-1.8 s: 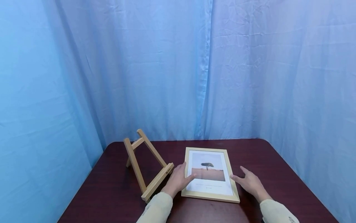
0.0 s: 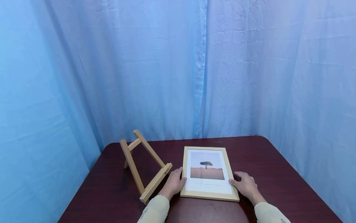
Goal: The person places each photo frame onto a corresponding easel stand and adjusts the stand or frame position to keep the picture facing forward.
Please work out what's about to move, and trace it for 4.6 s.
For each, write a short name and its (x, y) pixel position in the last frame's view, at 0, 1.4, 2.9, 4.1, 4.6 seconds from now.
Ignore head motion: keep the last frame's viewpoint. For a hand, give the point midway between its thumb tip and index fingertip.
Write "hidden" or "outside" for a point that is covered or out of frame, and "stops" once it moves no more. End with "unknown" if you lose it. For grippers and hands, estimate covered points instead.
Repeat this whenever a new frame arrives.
wooden photo frame with tree picture: (207, 172) (207, 172) (210, 160) (209, 147) (207, 143)
left hand: (186, 171) (187, 175) (190, 166) (186, 154) (183, 150)
right hand: (234, 174) (234, 175) (237, 167) (238, 156) (237, 152)

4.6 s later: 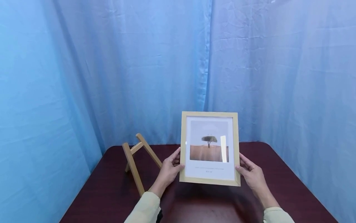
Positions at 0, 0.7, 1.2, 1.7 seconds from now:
wooden photo frame with tree picture: (210, 147) (207, 140) (206, 136) (199, 134)
left hand: (185, 155) (182, 150) (180, 147) (174, 147)
right hand: (239, 157) (238, 150) (236, 145) (229, 141)

